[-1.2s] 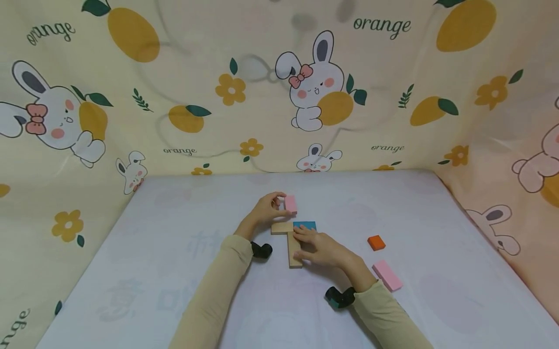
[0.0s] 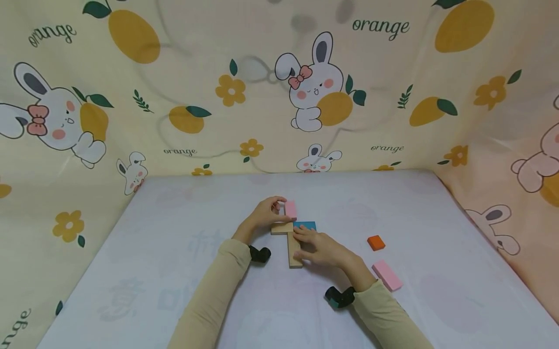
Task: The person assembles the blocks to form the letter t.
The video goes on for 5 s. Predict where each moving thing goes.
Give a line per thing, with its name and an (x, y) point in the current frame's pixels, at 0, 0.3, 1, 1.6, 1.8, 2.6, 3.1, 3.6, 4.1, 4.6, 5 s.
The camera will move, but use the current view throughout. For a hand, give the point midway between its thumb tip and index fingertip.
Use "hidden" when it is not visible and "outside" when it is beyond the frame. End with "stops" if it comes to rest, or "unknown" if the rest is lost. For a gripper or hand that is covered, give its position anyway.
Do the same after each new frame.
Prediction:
left hand: (294, 210) (294, 211) (295, 212) (295, 213) (295, 213) (293, 212) (294, 211) (290, 210) (295, 226) (302, 239) (302, 241)

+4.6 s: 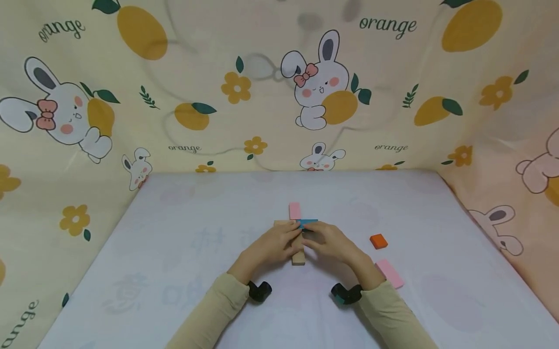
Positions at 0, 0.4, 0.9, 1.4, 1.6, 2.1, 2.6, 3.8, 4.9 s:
right hand: (308, 234) (317, 234) (325, 238) (334, 237) (341, 236) (356, 231) (371, 232) (384, 240) (383, 243)

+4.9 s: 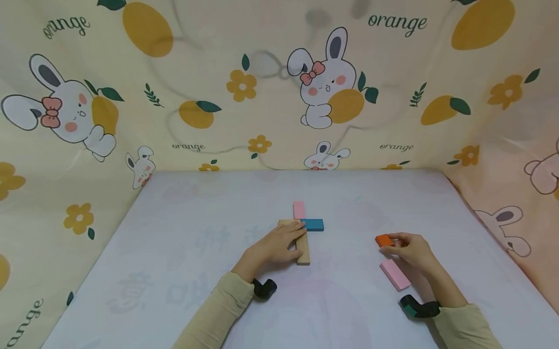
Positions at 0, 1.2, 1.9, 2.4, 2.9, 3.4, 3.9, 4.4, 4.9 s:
orange square block: (384, 240) (378, 239) (365, 239) (358, 239) (349, 243) (343, 247) (338, 249) (331, 254) (327, 259)
right hand: (389, 243) (384, 241) (370, 240) (362, 240) (354, 244) (348, 248) (342, 251) (336, 256) (332, 261)

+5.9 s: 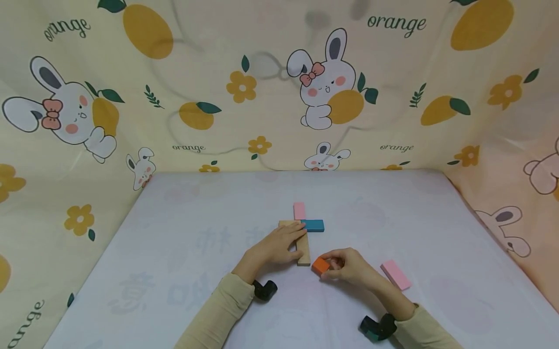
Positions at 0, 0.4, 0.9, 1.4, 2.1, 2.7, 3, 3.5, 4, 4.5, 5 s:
orange square block: (321, 266) (318, 268) (315, 270) (314, 272) stops
right hand: (326, 267) (323, 269) (321, 272) (319, 274) (317, 274) (316, 275) (316, 275) (316, 275) (318, 275) (320, 273) (327, 267)

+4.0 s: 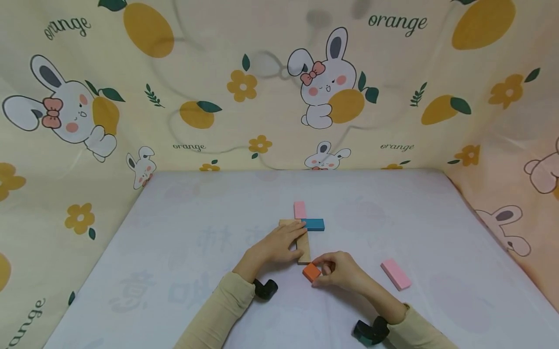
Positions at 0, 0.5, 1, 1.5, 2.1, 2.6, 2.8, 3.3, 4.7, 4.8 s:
right hand: (318, 274) (321, 272) (328, 266) (341, 262) (363, 260) (378, 257) (384, 256) (395, 258) (407, 283) (407, 283)

